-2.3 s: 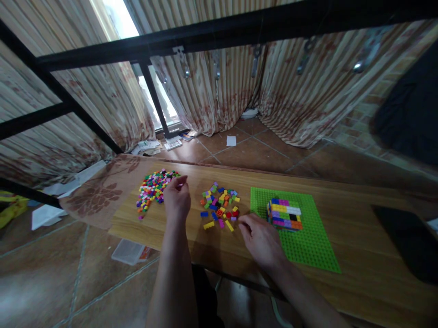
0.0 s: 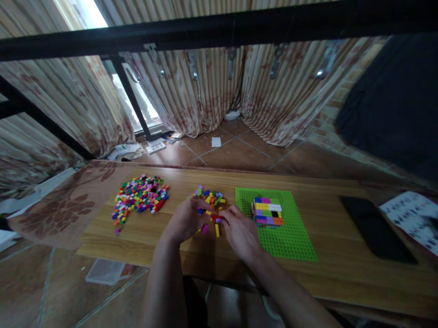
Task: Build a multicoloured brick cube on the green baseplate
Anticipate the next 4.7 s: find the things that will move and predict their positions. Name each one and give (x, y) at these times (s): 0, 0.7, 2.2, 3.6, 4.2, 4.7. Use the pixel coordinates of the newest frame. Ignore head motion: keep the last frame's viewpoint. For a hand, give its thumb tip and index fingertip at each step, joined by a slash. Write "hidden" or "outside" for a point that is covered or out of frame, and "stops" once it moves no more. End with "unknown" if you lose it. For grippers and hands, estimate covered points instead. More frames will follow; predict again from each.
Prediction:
red brick: (216, 220) (221, 215) (281, 208) stops
left hand: (209, 217)/(213, 213) (209, 217)/(212, 216) (265, 211)/(269, 207) (266, 214)/(274, 208) (267, 211)/(269, 211) (252, 200)/(256, 205)
right hand: (223, 219)/(219, 219) (225, 218)/(219, 217) (274, 214)/(267, 205) (277, 213)/(274, 213) (273, 212)/(272, 211) (277, 210)/(273, 212)

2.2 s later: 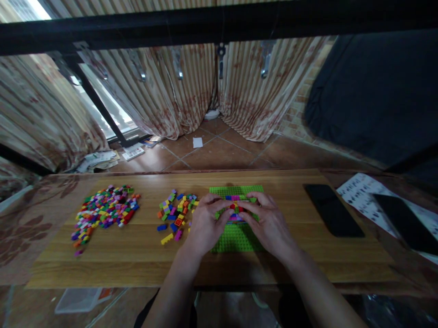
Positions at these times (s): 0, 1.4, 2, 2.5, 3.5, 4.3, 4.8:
red brick: (236, 208) (240, 210) (241, 209) (242, 207) (230, 208) stops
left hand: (232, 210)/(237, 205) (235, 212)/(242, 206) (235, 209)/(238, 209) (221, 201)/(225, 205) (222, 208)/(224, 202) (224, 211)/(229, 207) (222, 208)/(226, 206)
right hand: (242, 211)/(236, 203) (246, 210)/(243, 210) (242, 210)/(242, 209) (245, 208)/(242, 209) (236, 209)/(232, 211) (234, 207)/(230, 206) (233, 206)/(228, 207)

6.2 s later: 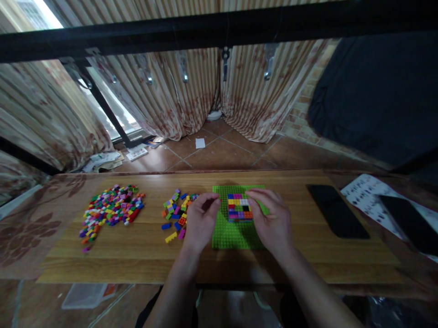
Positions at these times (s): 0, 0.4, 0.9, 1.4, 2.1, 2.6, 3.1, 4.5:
left hand: (221, 202)/(221, 199) (230, 207)/(229, 197) (218, 205)/(219, 200) (228, 208)/(232, 207) (230, 205)/(231, 206) (233, 201)/(232, 205) (235, 203)/(230, 204) (233, 204)/(231, 199)
right hand: (250, 201)/(242, 196) (233, 210)/(228, 206) (238, 208)/(235, 209) (234, 208)/(233, 209) (238, 204)/(240, 203) (255, 192)/(253, 193) (252, 193)/(251, 194) (244, 197)/(244, 191)

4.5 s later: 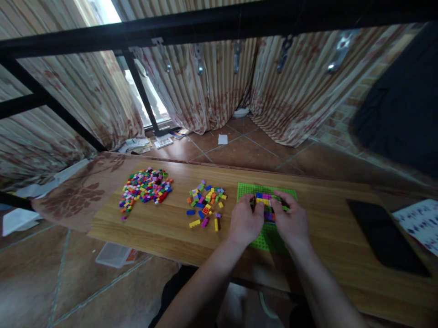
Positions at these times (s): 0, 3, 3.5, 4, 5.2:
small yellow brick: (223, 197) hidden hidden (244, 192) (288, 198)
right hand: (273, 198)/(272, 192) (225, 204)/(219, 204) (223, 209)/(219, 203) (246, 195)/(239, 191) (289, 201)/(283, 196)

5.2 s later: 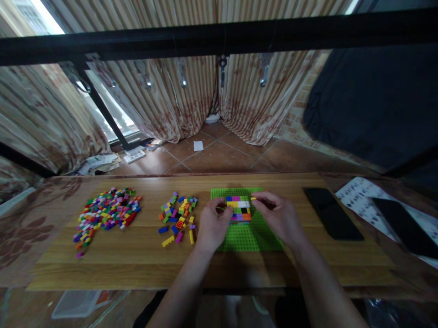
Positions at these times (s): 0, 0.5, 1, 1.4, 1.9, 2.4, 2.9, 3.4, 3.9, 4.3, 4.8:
small yellow brick: (253, 199) (233, 211) (197, 232) (197, 233) (197, 233) (197, 233) hidden hidden hidden hidden hidden
blue brick: (164, 230) (164, 230) (164, 230) (164, 230) (164, 230) (164, 230) (167, 223) (170, 216) (175, 207) (188, 204) (190, 204)
blue brick: (175, 231) (175, 231) (175, 231) (175, 231) (175, 231) (175, 231) (174, 231) (180, 218) (185, 205) (194, 203) (196, 204)
left hand: (230, 207)/(228, 201) (205, 197)/(205, 194) (169, 196)/(168, 193) (157, 201)/(157, 197) (172, 222)/(180, 218) (162, 215)/(169, 210) (160, 230)/(165, 229) (161, 233)/(164, 232) (182, 211)/(182, 207) (195, 210)/(194, 207) (199, 211)/(196, 208)
right hand: (254, 201)/(250, 197) (235, 215)/(229, 211) (201, 233)/(196, 234) (200, 223)/(194, 225) (192, 223)/(187, 223) (196, 220)/(190, 222) (175, 233)/(171, 232) (176, 231)/(176, 231) (185, 206)/(186, 205) (194, 206)/(195, 205) (198, 207)/(198, 208)

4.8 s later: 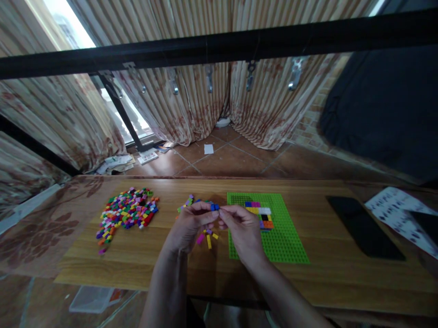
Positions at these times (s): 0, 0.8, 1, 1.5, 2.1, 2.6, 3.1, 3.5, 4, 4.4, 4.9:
blue brick: (213, 208) (222, 216) (225, 217) (226, 214) (231, 233) (220, 243) (217, 243) (217, 243) (217, 243) hidden hidden
blue brick: (216, 208) (225, 215) (227, 217) (228, 215) (233, 233) (222, 241) (223, 240) (224, 238) (262, 210) (259, 215) (257, 214)
left hand: (222, 215)/(217, 212) (230, 223)/(227, 222) (227, 215)/(227, 218) (230, 221)/(227, 228) (232, 235)/(229, 244) (206, 208)/(207, 211) (207, 208)/(208, 211) (215, 208)/(214, 212) (233, 209)/(233, 211) (244, 213)/(244, 210) (252, 211)/(243, 202)
right hand: (220, 211)/(219, 212) (222, 223)/(218, 213) (224, 223)/(222, 212) (225, 225)/(223, 211) (230, 238)/(224, 234) (222, 245)/(220, 244) (224, 245)/(216, 245) (228, 241)/(218, 238) (266, 214)/(263, 213) stops

